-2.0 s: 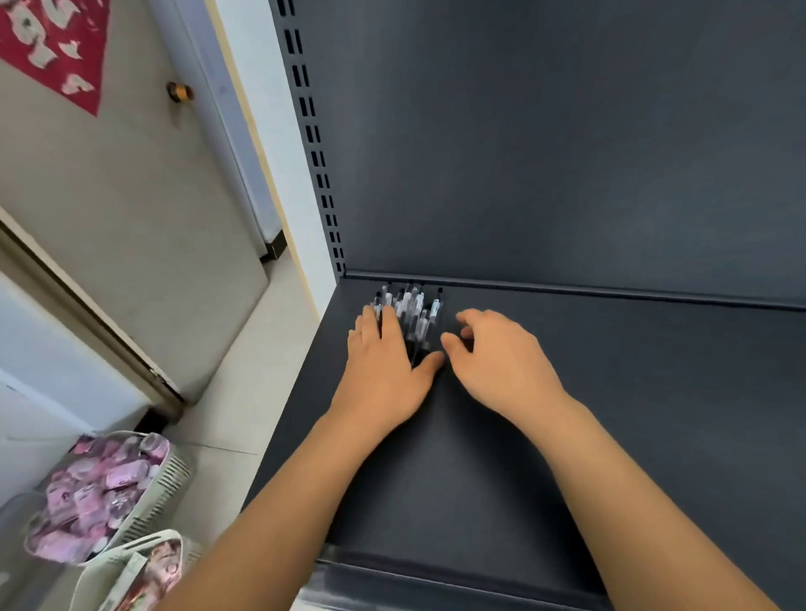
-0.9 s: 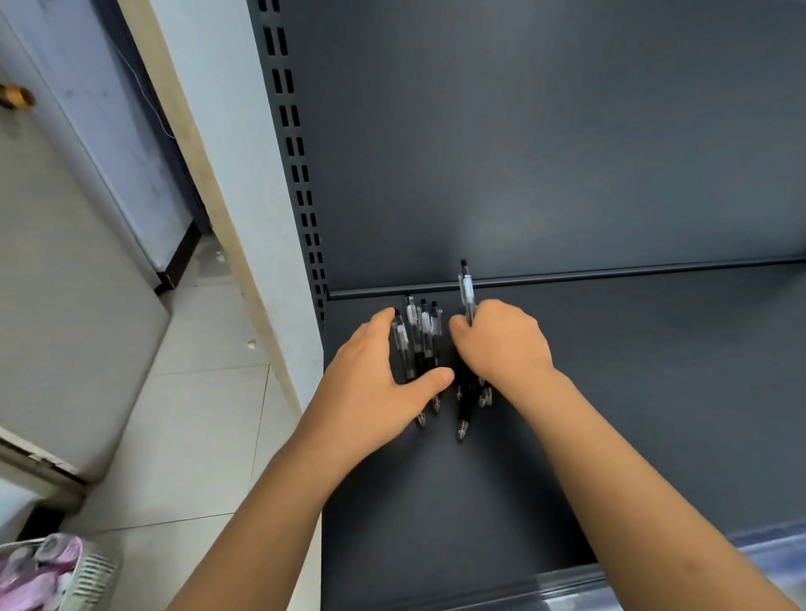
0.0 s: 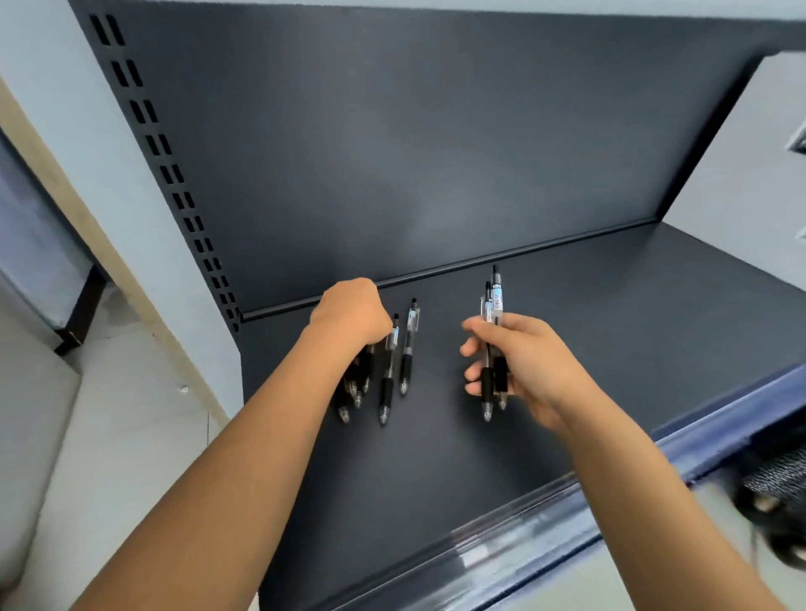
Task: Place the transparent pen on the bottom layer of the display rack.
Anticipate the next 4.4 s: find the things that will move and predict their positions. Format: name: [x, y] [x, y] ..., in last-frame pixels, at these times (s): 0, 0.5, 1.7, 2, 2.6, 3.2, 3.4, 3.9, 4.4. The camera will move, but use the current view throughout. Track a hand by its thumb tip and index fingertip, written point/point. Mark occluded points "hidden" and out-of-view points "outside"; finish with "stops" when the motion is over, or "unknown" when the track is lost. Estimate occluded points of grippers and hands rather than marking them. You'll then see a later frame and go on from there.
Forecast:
transparent pen with black grip: hidden [478, 303] outside outside outside outside stops
transparent pen with black grip: [487, 353] [526, 368] outside outside outside outside outside outside hidden
transparent pen with black grip: [499, 334] [544, 348] outside outside outside outside outside outside outside
left hand: [366, 318]/[362, 319] [479, 269]/[472, 289] outside outside outside outside outside outside outside
right hand: [469, 320]/[459, 329] [523, 329]/[502, 328] outside outside outside outside outside outside outside

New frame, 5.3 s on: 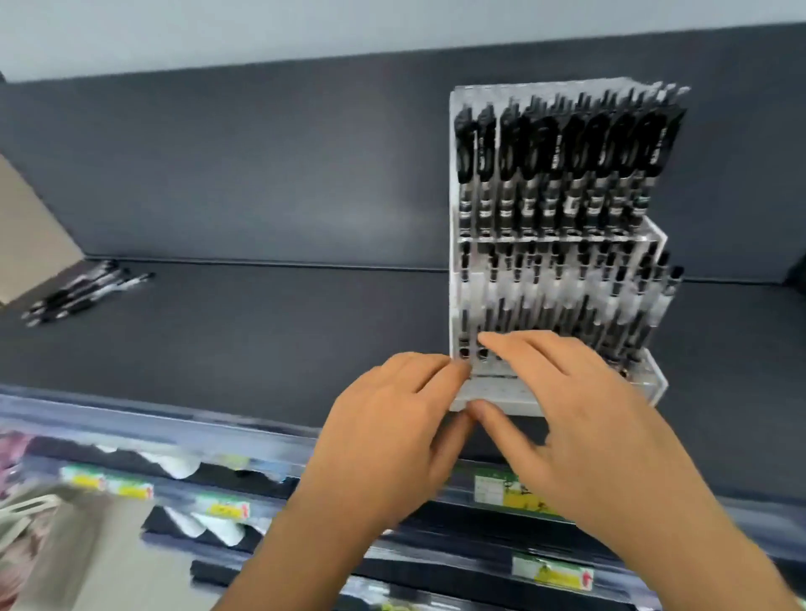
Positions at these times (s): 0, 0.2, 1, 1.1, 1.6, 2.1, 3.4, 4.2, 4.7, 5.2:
transparent pen with black grip: hidden hidden [79, 296] [79, 296] [99, 277] [74, 275] [581, 311] hidden hidden hidden
transparent pen with black grip: hidden hidden hidden hidden [93, 312] [52, 287] [669, 397] [618, 326] [551, 292] [558, 314]
transparent pen with black grip: hidden hidden [85, 292] [85, 292] [109, 290] [60, 263] [746, 391] [679, 293] [684, 330] [662, 349]
left hand: [471, 410]/[460, 374] [265, 416]/[232, 377] [23, 304]/[33, 297] [47, 285]/[50, 285] [92, 277]/[78, 285] [49, 256]/[57, 271] [573, 321]/[575, 324] [630, 350]/[622, 334] [553, 302]/[555, 294] [570, 328]/[542, 339]
right hand: [474, 400]/[485, 344] [316, 391]/[333, 334] [71, 310]/[97, 310] [82, 293]/[96, 306] [106, 283]/[106, 289] [66, 247]/[68, 263] [689, 351]/[700, 360] [621, 283]/[633, 279] [640, 309]/[661, 336] [629, 328]/[644, 328]

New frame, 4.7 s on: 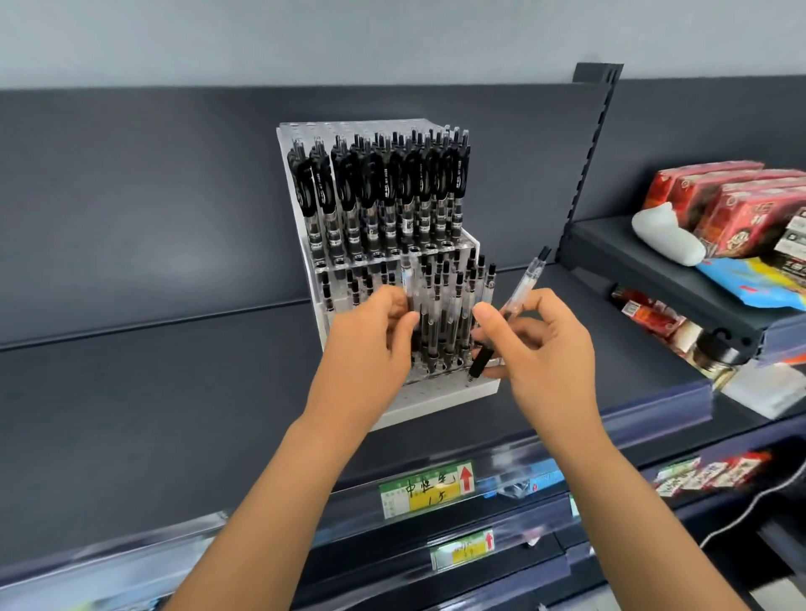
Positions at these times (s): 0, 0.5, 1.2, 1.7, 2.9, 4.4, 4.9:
transparent pen with black grip: [411, 302] [421, 320] [416, 325] hidden hidden hidden hidden
transparent pen with black grip: [510, 312] [500, 331] [480, 348] [432, 306] hidden hidden hidden
left hand: [414, 311]/[414, 304] [432, 330]/[413, 345] [418, 336]/[412, 334] [414, 351]/[425, 334] [326, 421]/[288, 397] outside outside
right hand: [478, 303]/[497, 320] [475, 320]/[484, 317] [471, 328]/[463, 318] [405, 308]/[409, 306] [365, 408]/[360, 367] outside outside

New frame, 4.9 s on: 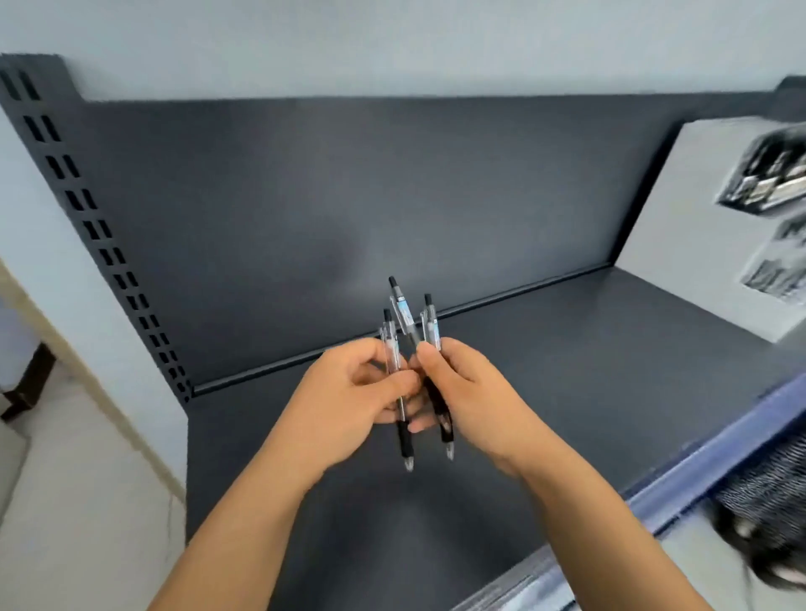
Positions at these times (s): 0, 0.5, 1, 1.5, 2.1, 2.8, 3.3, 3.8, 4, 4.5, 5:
transparent pen with black grip: [398, 388] outside outside outside outside hidden hidden hidden hidden hidden hidden
transparent pen with black grip: [416, 346] outside outside outside outside outside outside hidden hidden hidden hidden
transparent pen with black grip: [438, 375] outside outside outside outside outside outside outside outside [781, 273] [784, 272]
left hand: [410, 375]/[415, 376] outside outside outside outside outside outside outside outside [800, 287]/[789, 287] [804, 279]/[789, 285]
right hand: [416, 343]/[407, 371] outside outside outside outside outside outside outside outside outside outside

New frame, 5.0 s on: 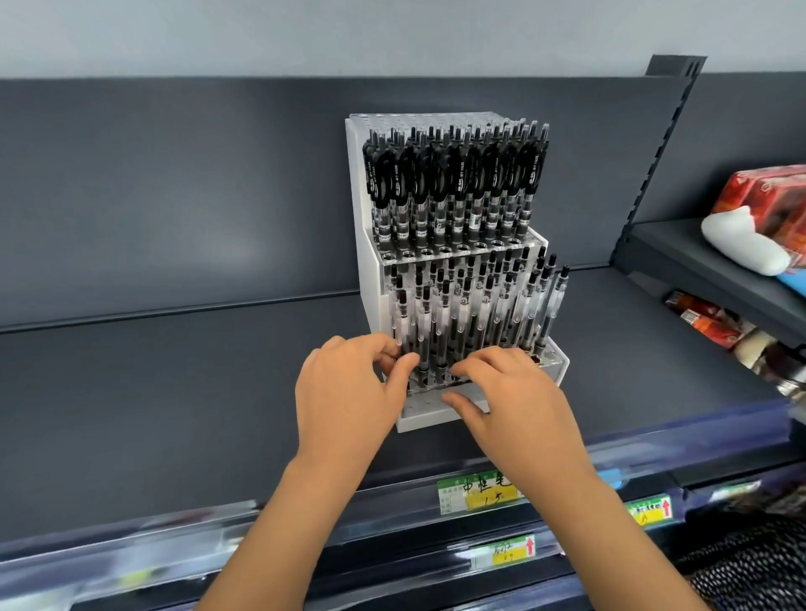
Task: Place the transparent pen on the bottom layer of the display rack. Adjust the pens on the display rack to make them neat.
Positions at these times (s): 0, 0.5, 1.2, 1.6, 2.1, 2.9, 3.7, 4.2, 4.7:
white tiered pen display rack: [453, 262] [453, 262] [453, 262] [448, 272] [461, 277] stops
left hand: [416, 349]/[402, 354] [408, 365]/[396, 351] [367, 373]/[367, 416] [381, 393]/[387, 412] [399, 352]/[392, 339] [552, 276]/[537, 247] [555, 259]/[545, 264] [552, 115]/[532, 126] [599, 287]/[575, 272]
right hand: [448, 403]/[457, 379] [443, 402]/[455, 386] [453, 410]/[445, 355] [521, 389]/[543, 355] [536, 323]/[535, 316] [537, 317]/[544, 306] [534, 300]/[531, 292] [544, 180]/[538, 176] [543, 320]/[551, 324]

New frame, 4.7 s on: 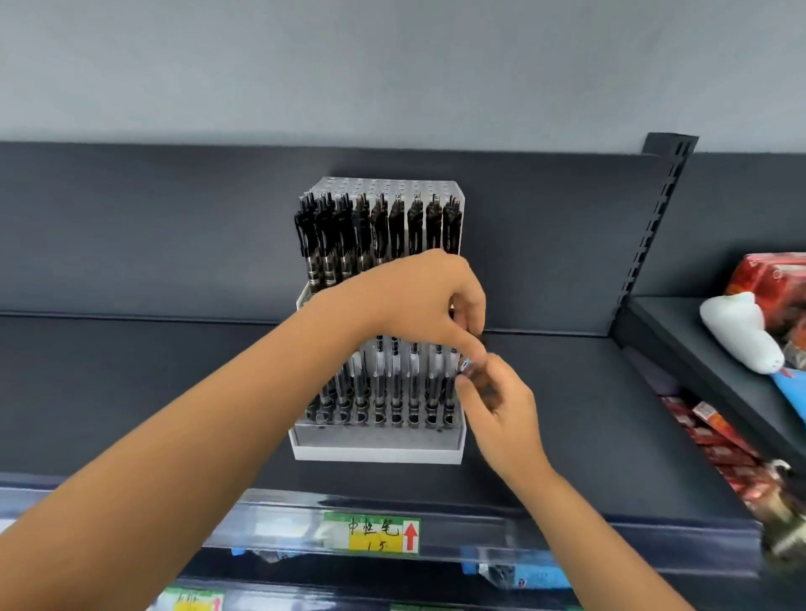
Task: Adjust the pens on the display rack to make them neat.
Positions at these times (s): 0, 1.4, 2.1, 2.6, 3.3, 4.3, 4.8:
white tiered pen display rack: [380, 334] [380, 334] [380, 334] [380, 334] [380, 334] [375, 341] [367, 343]
left hand: [489, 351]/[478, 335] [451, 199]/[445, 193] [393, 172]/[395, 157] [327, 214]/[324, 198] [292, 294]/[311, 298] [271, 365]/[315, 380] [300, 467]/[310, 418]
right hand: [460, 377]/[457, 381] [470, 245]/[466, 241] [446, 226]/[459, 211] [425, 213]/[429, 197] [468, 294]/[461, 299] [469, 361]/[461, 395] [403, 467]/[432, 426]

